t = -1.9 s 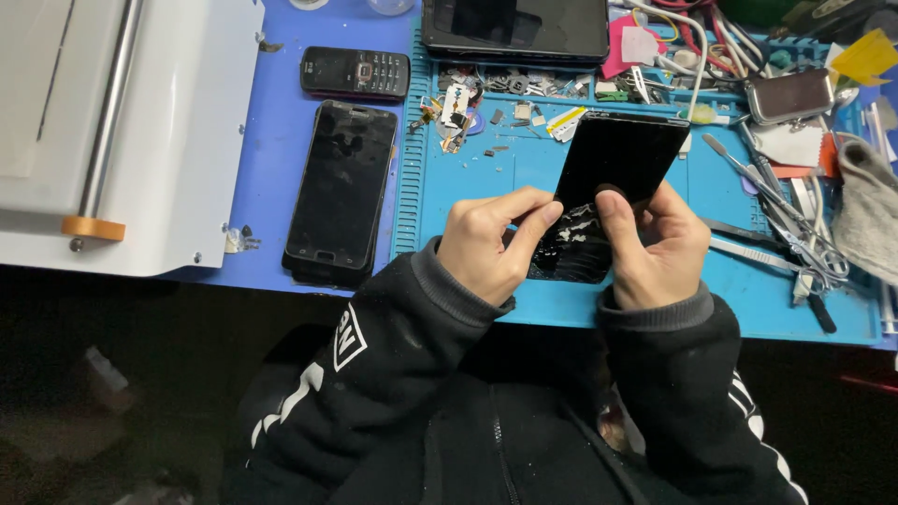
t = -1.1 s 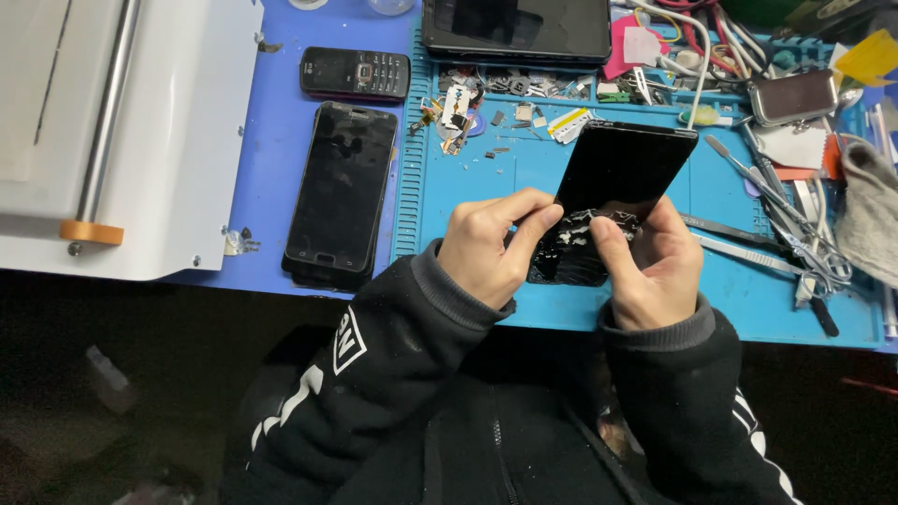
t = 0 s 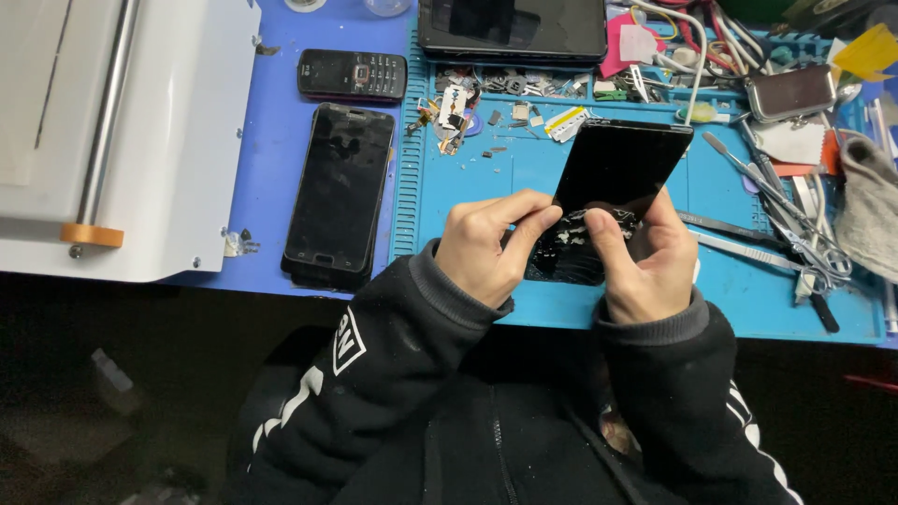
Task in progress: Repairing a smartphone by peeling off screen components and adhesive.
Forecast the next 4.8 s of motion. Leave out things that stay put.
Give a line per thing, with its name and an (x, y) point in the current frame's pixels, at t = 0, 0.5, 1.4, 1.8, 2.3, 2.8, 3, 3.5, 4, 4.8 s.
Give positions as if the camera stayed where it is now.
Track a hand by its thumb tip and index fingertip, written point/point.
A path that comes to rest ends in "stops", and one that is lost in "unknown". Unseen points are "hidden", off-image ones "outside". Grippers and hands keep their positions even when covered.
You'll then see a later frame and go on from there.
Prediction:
right hand: (593, 216)/(606, 187) (617, 205)/(625, 205) (618, 229)/(624, 216) (623, 223)/(633, 222) (639, 220)/(644, 219) (631, 226)/(635, 223) (623, 227)/(632, 222) (630, 224)/(635, 219) (634, 218)/(635, 218) (630, 237)/(637, 227)

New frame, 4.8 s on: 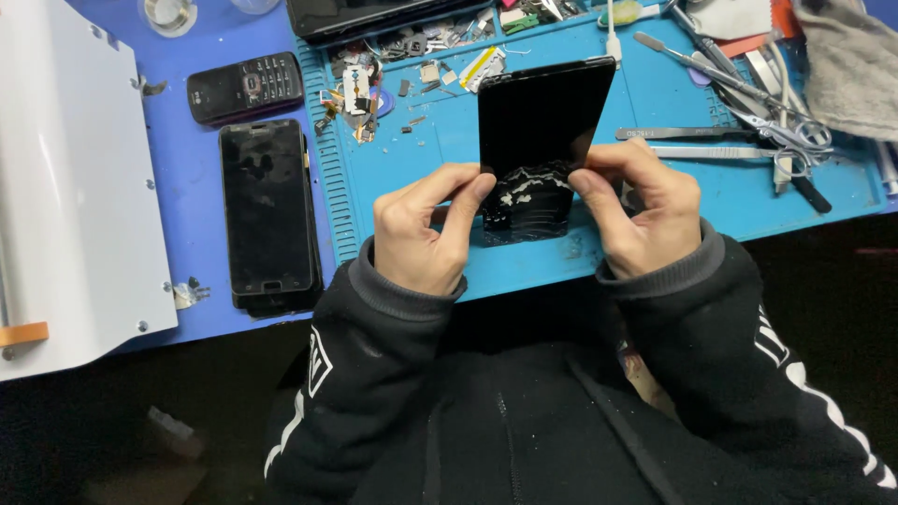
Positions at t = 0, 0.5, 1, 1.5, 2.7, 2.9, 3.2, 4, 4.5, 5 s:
right hand: (579, 178)/(584, 165) (580, 158)/(581, 159) (579, 187)/(579, 168) (576, 180)/(584, 163) (574, 188)/(582, 163) (584, 169)/(583, 157) (582, 188)/(586, 175) (586, 171)/(583, 165) (579, 181)/(579, 169) (573, 184)/(569, 166)

